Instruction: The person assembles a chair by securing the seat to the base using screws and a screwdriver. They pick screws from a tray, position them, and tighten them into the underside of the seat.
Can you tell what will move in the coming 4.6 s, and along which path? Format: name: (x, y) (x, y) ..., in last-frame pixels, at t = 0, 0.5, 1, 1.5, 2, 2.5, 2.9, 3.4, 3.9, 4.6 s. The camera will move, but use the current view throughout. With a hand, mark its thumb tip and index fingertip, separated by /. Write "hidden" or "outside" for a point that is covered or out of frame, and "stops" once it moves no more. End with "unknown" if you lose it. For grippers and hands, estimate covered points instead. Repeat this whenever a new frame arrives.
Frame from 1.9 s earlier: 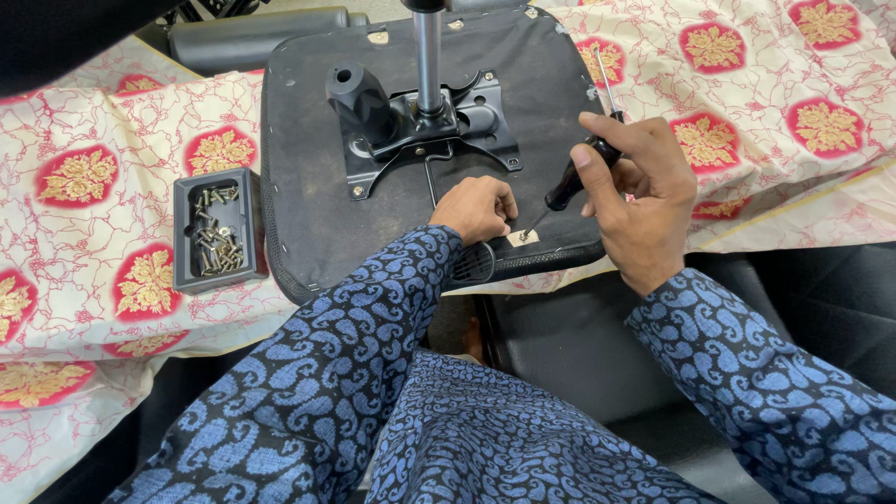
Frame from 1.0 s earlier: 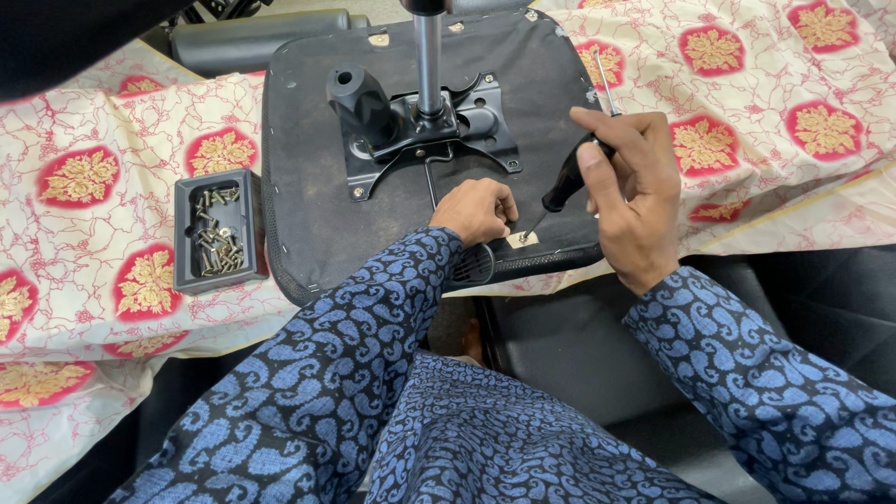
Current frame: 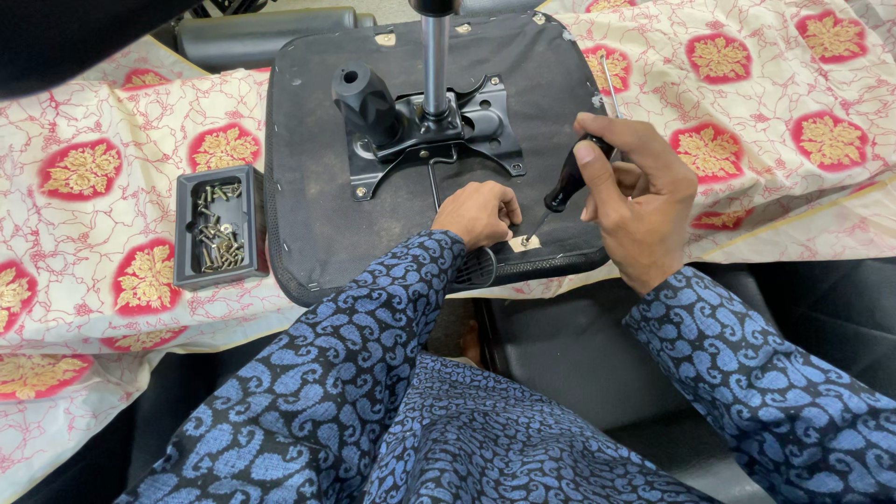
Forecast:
left hand: (502, 233)/(512, 224) (501, 231)/(512, 223) (500, 233)/(512, 223) (500, 232)/(512, 221) (501, 231)/(513, 223) (506, 233)/(513, 224) (521, 240)/(515, 225) (514, 243)/(515, 225) stops
right hand: (583, 153)/(584, 122) (597, 157)/(599, 102) (594, 163)/(598, 105) (594, 157)/(587, 109) (574, 154)/(576, 118) (578, 159)/(583, 123) (595, 166)/(587, 111) (582, 155)/(576, 126) (577, 157)/(577, 129) (587, 153)/(577, 121)

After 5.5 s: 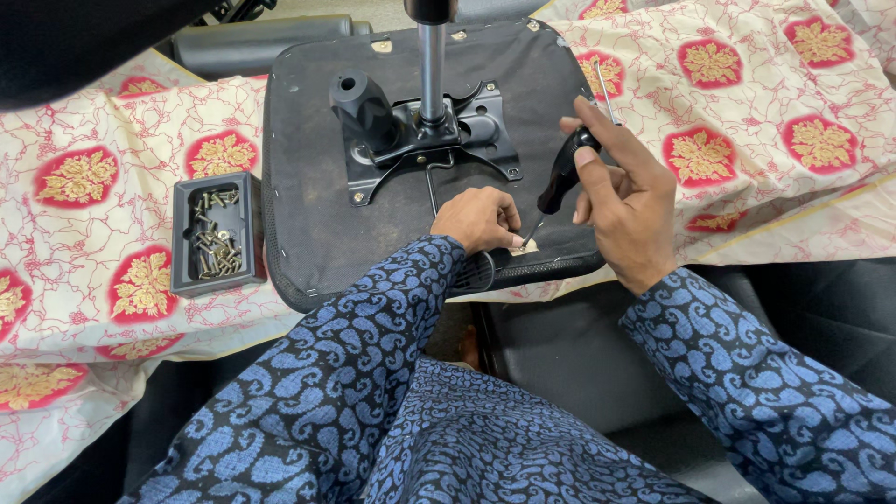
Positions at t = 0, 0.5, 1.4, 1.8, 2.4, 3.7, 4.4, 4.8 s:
right hand: (581, 157)/(576, 110) (590, 162)/(574, 117) (561, 159)/(567, 130) (575, 159)/(574, 118) stops

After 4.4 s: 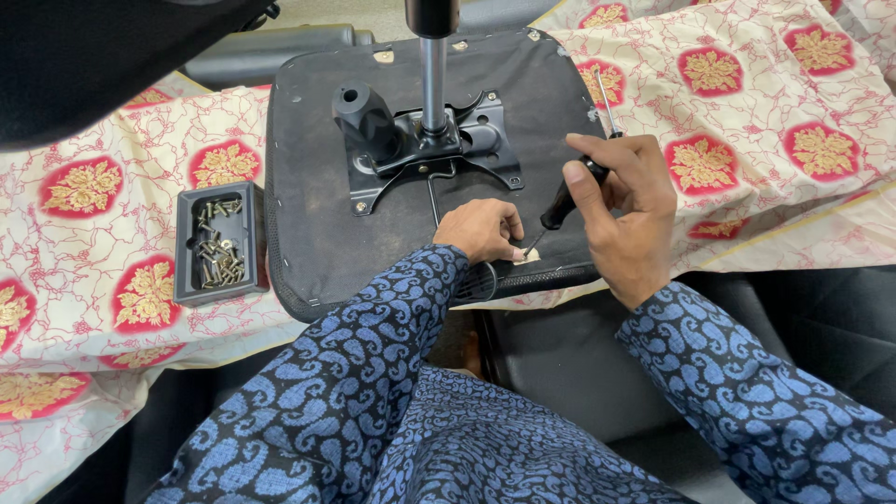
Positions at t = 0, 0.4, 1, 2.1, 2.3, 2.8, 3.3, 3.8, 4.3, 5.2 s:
right hand: (573, 171)/(574, 140) (579, 172)/(576, 138) (580, 170)/(575, 133) (591, 177)/(581, 124) (576, 175)/(572, 129) (576, 177)/(577, 120) (563, 174)/(562, 133) (558, 172)/(564, 141) (559, 171)/(562, 132) (575, 176)/(573, 127)

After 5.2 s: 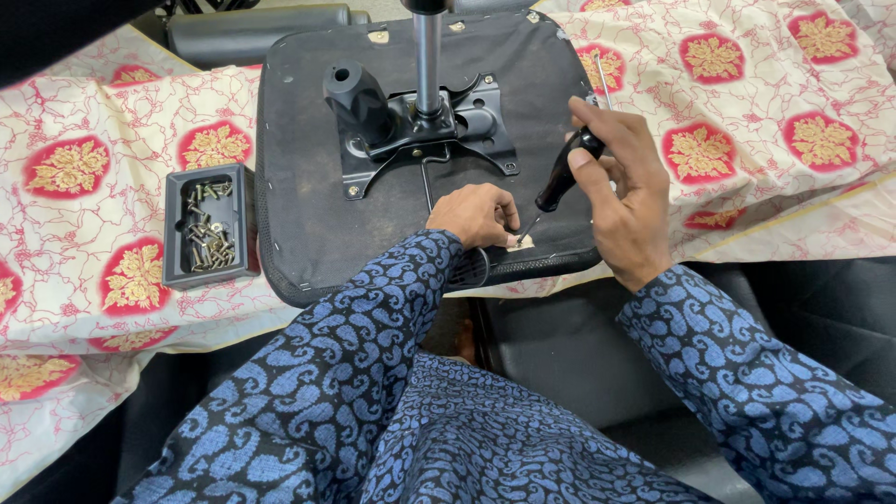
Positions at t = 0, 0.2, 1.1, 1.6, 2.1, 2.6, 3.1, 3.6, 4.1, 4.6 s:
black-handled screwdriver: (557, 185) (557, 183) (550, 188) (551, 185) (555, 185) (556, 190) (552, 190) (546, 191) stops
right hand: (575, 159)/(574, 107) (579, 158)/(583, 98) (557, 162)/(562, 115) (566, 161)/(569, 108) (582, 161)/(580, 107) (569, 166)/(570, 118) (550, 160)/(560, 125) (549, 166)/(557, 118) (558, 172)/(565, 118) (545, 177)/(556, 131)

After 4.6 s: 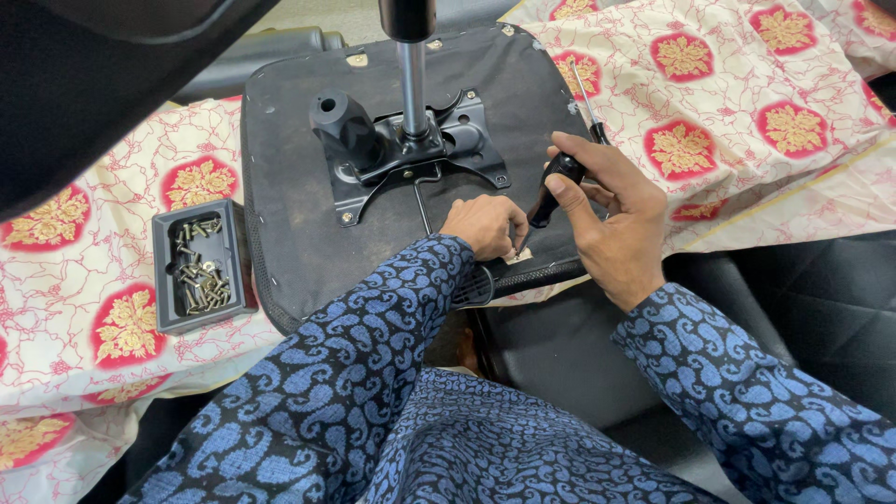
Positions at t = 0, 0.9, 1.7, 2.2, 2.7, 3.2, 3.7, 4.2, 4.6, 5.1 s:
black-handled screwdriver: (549, 200) (574, 188) (676, 128) (654, 136) (645, 159) stops
small metal screw: (517, 253) (522, 251) hidden hidden hidden (491, 211) (355, 273) (230, 325) hidden hidden
left hand: (509, 258)/(514, 250) (513, 258)/(520, 245) (512, 257)/(519, 242) (512, 260)/(517, 243) (513, 257)/(515, 240) (519, 221)/(516, 211) (388, 261)/(383, 254) (252, 308)/(247, 304) (240, 296)/(206, 285) (233, 293)/(229, 273)
right hand: (551, 183)/(558, 137) (576, 168)/(587, 130) (673, 159)/(675, 172) (661, 168)/(658, 178) (659, 196)/(648, 200) (641, 203)/(622, 206) (462, 215)/(451, 217) (288, 264)/(290, 257) (276, 268)/(274, 255) (253, 289)/(247, 276)

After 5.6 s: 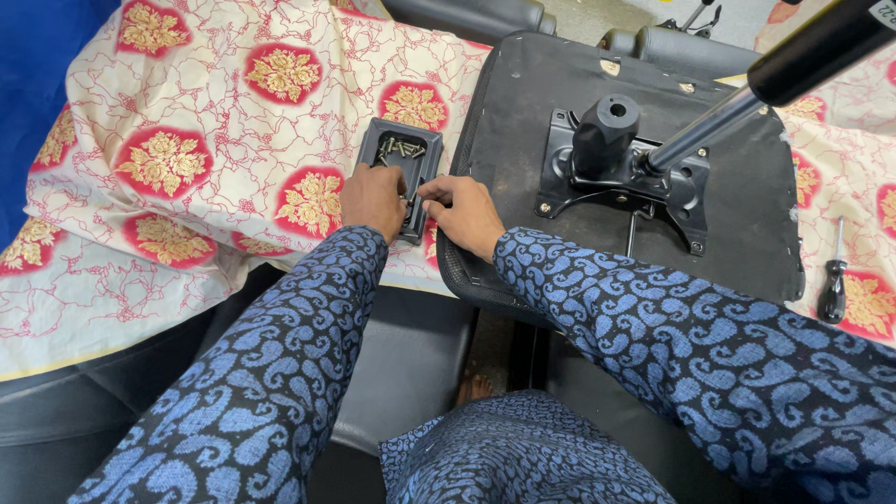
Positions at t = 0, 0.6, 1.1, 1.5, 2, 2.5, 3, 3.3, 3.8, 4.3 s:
small metal screw: hidden hidden hidden (643, 227) (816, 318) (799, 326) (790, 322) (795, 328) (798, 343) (796, 345)
left hand: (399, 199)/(400, 190) (443, 187)/(435, 152) (477, 182)/(467, 156) (626, 222)/(621, 217) (785, 341)/(779, 320) (755, 374)/(806, 340) (744, 363)/(799, 349) (748, 362)/(803, 354) stops
right hand: (429, 204)/(423, 191) (450, 177)/(448, 179) (490, 186)/(487, 176) (666, 240)/(658, 229) (828, 328)/(820, 317) (821, 330)/(810, 325) (805, 327)/(800, 314) (808, 331)/(803, 316) (810, 348)/(804, 332) (806, 351)/(806, 335)

